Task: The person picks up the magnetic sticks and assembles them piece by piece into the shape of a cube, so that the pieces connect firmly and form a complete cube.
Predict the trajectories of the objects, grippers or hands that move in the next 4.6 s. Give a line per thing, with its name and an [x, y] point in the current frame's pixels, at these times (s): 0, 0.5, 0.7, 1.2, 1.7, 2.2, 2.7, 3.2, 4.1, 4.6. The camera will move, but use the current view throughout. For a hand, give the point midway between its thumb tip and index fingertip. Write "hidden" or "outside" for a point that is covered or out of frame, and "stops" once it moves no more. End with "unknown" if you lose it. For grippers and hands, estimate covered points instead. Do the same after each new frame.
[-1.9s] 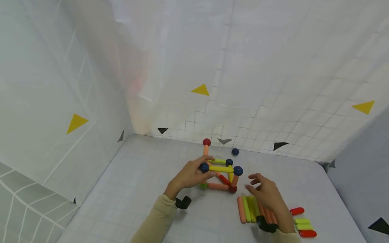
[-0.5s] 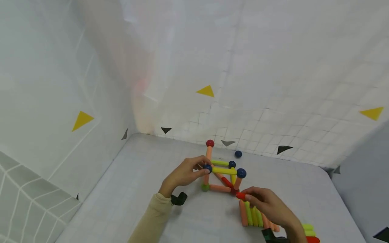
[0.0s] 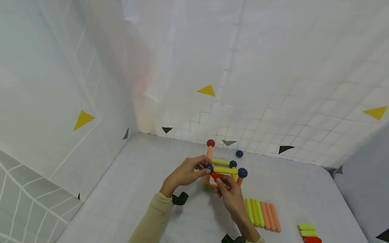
long peach stick: [245, 214] [245, 214] [242, 206] [229, 196] [224, 191] [224, 189] [224, 187] [222, 185] [228, 184] [228, 183]
right hand: [220, 177] [240, 194] [245, 211] [231, 195] [227, 190] [227, 186] [225, 183] [223, 179] [249, 180] [237, 189]

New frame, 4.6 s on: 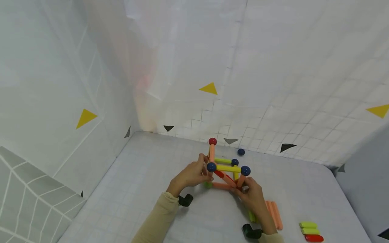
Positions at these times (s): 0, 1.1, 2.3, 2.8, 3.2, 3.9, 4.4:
long lime-green stick: [252, 217] [252, 217] [251, 210] [251, 206] [250, 171] [223, 170] [224, 170]
left hand: [215, 170] [203, 162] [220, 171] stops
right hand: [239, 187] [206, 193] [249, 191] [250, 194] [263, 171] [238, 168] [257, 178]

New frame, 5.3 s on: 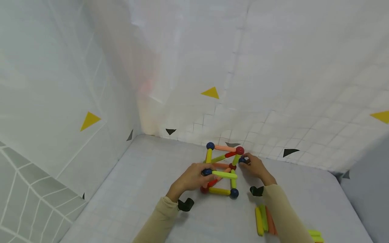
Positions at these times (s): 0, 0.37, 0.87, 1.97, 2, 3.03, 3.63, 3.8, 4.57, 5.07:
blue magnetic ball: [243, 161] [243, 176] stops
long yellow stick: [259, 221] [259, 221] [259, 221] [255, 219] [255, 218] [237, 186] stops
short lime-green stick: [315, 233] [315, 233] [315, 233] [315, 233] [315, 233] [315, 233] [277, 218] [267, 214] [218, 195] [212, 181]
right hand: [246, 162] [246, 176] [245, 175] [255, 212] [254, 209] [258, 189] unknown

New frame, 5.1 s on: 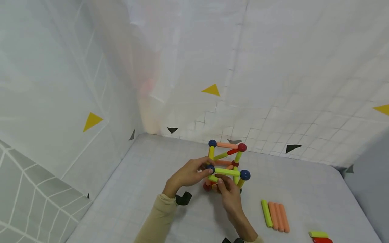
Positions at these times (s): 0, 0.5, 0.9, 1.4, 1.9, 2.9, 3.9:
long peach stick: [278, 217] [278, 217] [278, 217] [274, 208] [271, 205] [225, 185] [228, 183]
right hand: [222, 176] [225, 176] [243, 188] [280, 213] [273, 205] [225, 181] [246, 186]

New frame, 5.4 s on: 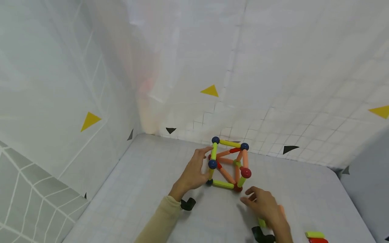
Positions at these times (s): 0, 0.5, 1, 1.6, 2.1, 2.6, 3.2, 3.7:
long lime-green stick: [262, 223] [271, 216] [265, 200] [238, 167] [226, 166] stops
left hand: [215, 160] [221, 165] stops
right hand: [246, 198] [267, 206] [269, 190] [250, 168] [236, 167] [248, 170] [270, 177] [282, 219]

